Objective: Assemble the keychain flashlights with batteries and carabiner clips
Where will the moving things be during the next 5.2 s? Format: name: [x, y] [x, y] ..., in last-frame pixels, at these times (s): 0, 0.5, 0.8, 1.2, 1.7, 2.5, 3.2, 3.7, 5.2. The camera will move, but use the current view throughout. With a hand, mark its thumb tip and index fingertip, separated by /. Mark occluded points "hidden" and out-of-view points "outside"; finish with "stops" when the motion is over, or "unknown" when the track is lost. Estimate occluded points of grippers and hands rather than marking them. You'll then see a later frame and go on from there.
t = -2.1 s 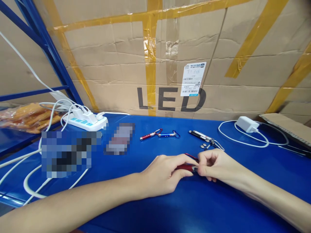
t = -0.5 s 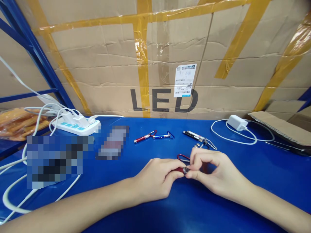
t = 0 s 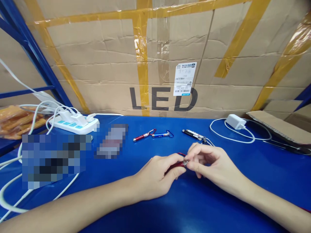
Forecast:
red keychain flashlight: [179, 164] [179, 162] [180, 168] [178, 164] [176, 159] [178, 161] [177, 159] [177, 159] [173, 156]
left hand: [183, 168]/[186, 174] [182, 165]/[187, 168] [182, 170]/[188, 172] [182, 169]/[191, 162] [178, 160]/[186, 161] [178, 163]/[186, 168] [177, 160]/[185, 163] [177, 160]/[185, 162] [176, 157]/[182, 158]
right hand: [183, 165]/[189, 163] [185, 166]/[189, 164] [187, 173]/[192, 168] [183, 172]/[191, 168] [185, 161]/[183, 156] [184, 167]/[186, 164] [184, 160]/[185, 158] [184, 159]/[186, 159] [184, 158]/[183, 153]

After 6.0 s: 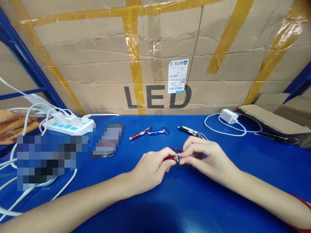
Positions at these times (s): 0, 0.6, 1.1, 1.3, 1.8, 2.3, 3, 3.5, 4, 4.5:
left hand: [172, 159]/[177, 164] [173, 165]/[176, 167] [174, 163]/[175, 167] [174, 162]/[174, 165] [175, 161]/[177, 161] [176, 163]/[183, 156] [172, 154]/[178, 154] [173, 155]/[179, 158] stops
right hand: [178, 156]/[181, 164] [179, 161]/[184, 170] [175, 163]/[187, 168] [174, 161]/[186, 165] [175, 159]/[184, 161] [175, 161]/[186, 161] [184, 153]/[178, 150] [188, 152]/[179, 152] [182, 155]/[178, 150] [182, 155]/[178, 151]

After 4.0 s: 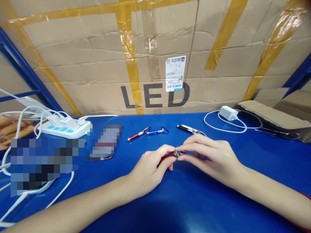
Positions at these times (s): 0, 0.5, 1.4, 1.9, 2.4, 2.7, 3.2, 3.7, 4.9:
red keychain flashlight: [170, 155] [170, 155] [170, 155] [170, 155] [170, 154] [170, 155] [170, 156] [171, 157] [171, 164]
left hand: [173, 155]/[179, 159] [173, 156]/[180, 158] [174, 157]/[177, 154] [173, 156]/[177, 156] [173, 156]/[177, 155] [173, 157]/[177, 155] [173, 158]/[177, 158] [174, 159]/[177, 159] [176, 166]/[175, 169]
right hand: [182, 154]/[177, 149] [182, 154]/[177, 151] [180, 155]/[180, 150] [180, 156]/[180, 151] [184, 154]/[181, 152] [186, 155]/[185, 160] [186, 153]/[180, 160] [185, 154]/[179, 160] [179, 162]/[184, 171]

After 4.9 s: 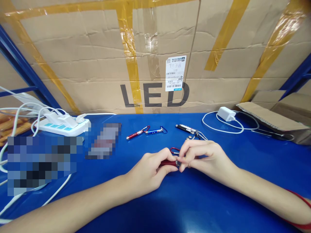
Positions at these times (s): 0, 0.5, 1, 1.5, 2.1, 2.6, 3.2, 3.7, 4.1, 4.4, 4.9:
red keychain flashlight: [169, 163] [168, 162] [168, 161] [167, 158] [169, 158] [174, 168] [169, 158] [171, 165] [172, 164] [171, 163] [169, 162]
left hand: [173, 166]/[173, 169] [172, 162]/[172, 166] [172, 161]/[172, 168] [172, 160]/[178, 157] [173, 160]/[183, 158] [175, 168]/[188, 167] [173, 160]/[182, 163] [173, 165]/[182, 172] [173, 164]/[181, 171] [174, 163]/[183, 166] [174, 164]/[176, 164]
right hand: [177, 162]/[181, 170] [173, 163]/[181, 168] [171, 166]/[182, 165] [171, 165]/[181, 164] [173, 165]/[183, 162] [174, 177]/[188, 168] [183, 156]/[180, 160] [184, 161]/[182, 169] [182, 161]/[185, 168] [181, 162]/[183, 168] [174, 165]/[184, 167]

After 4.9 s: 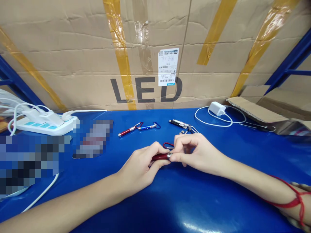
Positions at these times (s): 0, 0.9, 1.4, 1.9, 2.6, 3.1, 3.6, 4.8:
red keychain flashlight: [161, 157] [162, 153] [165, 153] [166, 158] [165, 157] [164, 154] [162, 150] [162, 149]
left hand: [166, 159]/[168, 159] [164, 153]/[173, 151] [163, 153]/[172, 157] [164, 159]/[172, 168] [164, 157]/[175, 161] [164, 154]/[173, 153] [165, 152]/[172, 148] [164, 151]/[172, 150]
right hand: [166, 159]/[176, 161] [174, 152]/[172, 152] [174, 150]/[176, 155] [175, 156]/[177, 162] [170, 159]/[177, 163] [168, 156]/[176, 161] [167, 153]/[175, 155] [172, 145]/[169, 145]

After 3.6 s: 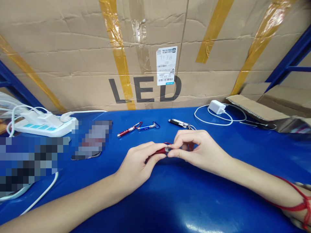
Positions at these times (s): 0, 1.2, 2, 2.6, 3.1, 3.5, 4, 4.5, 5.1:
red keychain flashlight: [160, 151] [160, 150] [164, 161] [159, 150] [162, 153] [161, 157] [160, 159] [160, 156] [160, 152]
left hand: [163, 152]/[170, 149] [162, 151]/[171, 150] [166, 161]/[177, 162] [162, 150]/[171, 154] [162, 153]/[171, 160] [163, 157]/[173, 163] [164, 159]/[168, 165] [163, 156]/[165, 161] [164, 153]/[173, 147]
right hand: [165, 153]/[173, 155] [170, 145]/[168, 145] [167, 168]/[179, 156] [169, 154]/[167, 147] [171, 151]/[172, 160] [173, 152]/[173, 163] [171, 155]/[174, 164] [165, 159]/[178, 161] [165, 155]/[173, 155]

